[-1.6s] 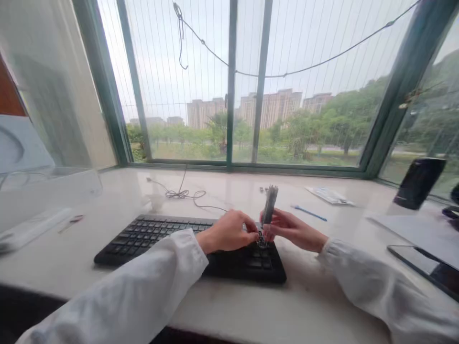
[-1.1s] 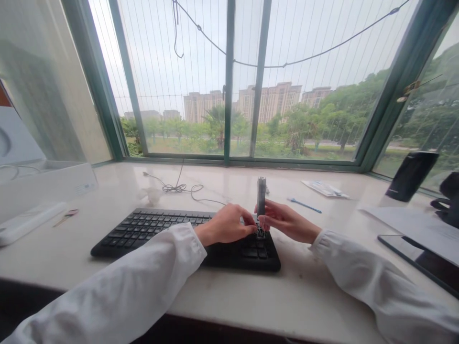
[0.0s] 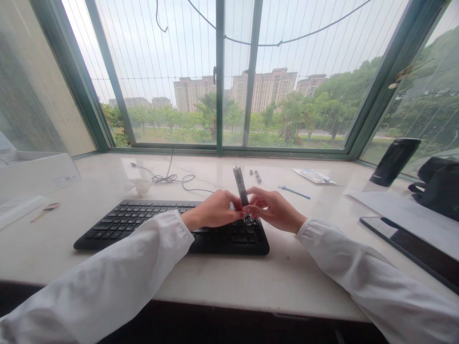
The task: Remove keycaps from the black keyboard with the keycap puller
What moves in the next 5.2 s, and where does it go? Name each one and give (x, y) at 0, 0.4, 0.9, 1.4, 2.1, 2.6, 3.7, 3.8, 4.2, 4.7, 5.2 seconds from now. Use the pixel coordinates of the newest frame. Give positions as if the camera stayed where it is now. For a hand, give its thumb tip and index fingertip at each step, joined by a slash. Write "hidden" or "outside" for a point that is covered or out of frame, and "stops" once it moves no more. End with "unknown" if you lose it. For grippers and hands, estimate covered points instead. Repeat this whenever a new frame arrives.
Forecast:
gray keycap puller: (243, 193) (243, 193) (242, 193) (243, 196) (256, 193) (261, 194) (257, 192) (257, 192) (256, 192) (264, 200) (265, 207)
left hand: (247, 215)/(243, 218) (245, 215)/(242, 217) (244, 216)/(242, 218) (247, 215)/(244, 217) (247, 215)/(245, 219) (246, 213)/(244, 218) (246, 217)/(242, 222) (246, 216)/(243, 222) (248, 217)/(247, 220) (251, 216)/(245, 203) (241, 260)/(249, 215)
right hand: (243, 211)/(243, 201) (243, 210)/(243, 202) (245, 208)/(240, 201) (246, 210)/(241, 202) (248, 203)/(251, 200) (255, 204)/(255, 207) (249, 207)/(250, 208) (249, 207)/(250, 208) (250, 207)/(251, 207) (253, 219)/(254, 215) (252, 223)/(251, 217)

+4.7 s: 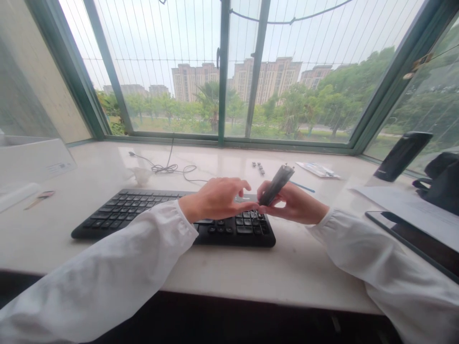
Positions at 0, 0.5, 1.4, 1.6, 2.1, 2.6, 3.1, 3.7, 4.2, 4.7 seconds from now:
left hand: (258, 206)/(251, 193) (247, 251)/(253, 206) (246, 251)/(250, 200) (247, 250)/(249, 199) (245, 248)/(248, 202) (246, 250)/(250, 199) (245, 251)/(250, 201) (244, 248)/(249, 202) (243, 246)/(249, 204) (246, 251)/(250, 205)
right hand: (260, 210)/(260, 206) (258, 214)/(257, 208) (254, 201)/(266, 202) (252, 205)/(262, 204) (253, 196)/(258, 200) (252, 194)/(255, 199) (249, 193)/(261, 209) (256, 196)/(261, 200) (259, 201)/(263, 202) (254, 204)/(259, 204)

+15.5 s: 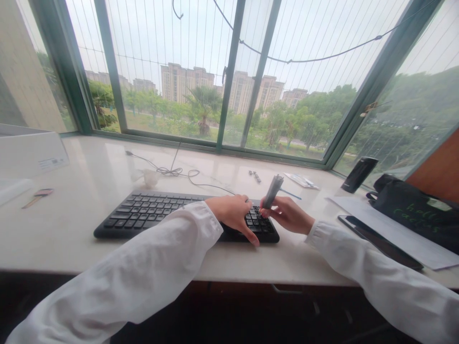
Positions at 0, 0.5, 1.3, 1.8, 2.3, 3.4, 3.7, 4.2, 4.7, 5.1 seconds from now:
left hand: (256, 243)/(254, 208) (256, 243)/(253, 209) (256, 242)/(254, 209) (262, 222)/(260, 211) (261, 217)/(260, 215) (266, 227)/(265, 207) (265, 246)/(265, 208) (264, 246)/(261, 207) stops

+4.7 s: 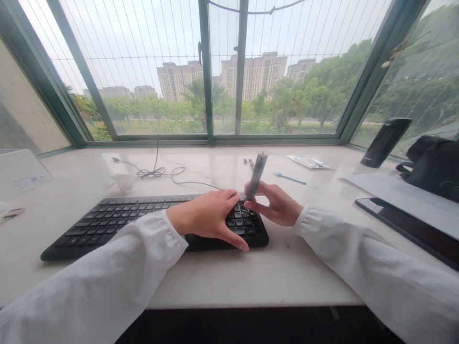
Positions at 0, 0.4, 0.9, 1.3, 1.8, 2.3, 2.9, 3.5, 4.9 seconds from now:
right hand: (246, 204)/(247, 198) (245, 203)/(245, 198) (246, 206)/(251, 201) (246, 209)/(252, 204) (243, 204)/(248, 200) (243, 198)/(248, 199) stops

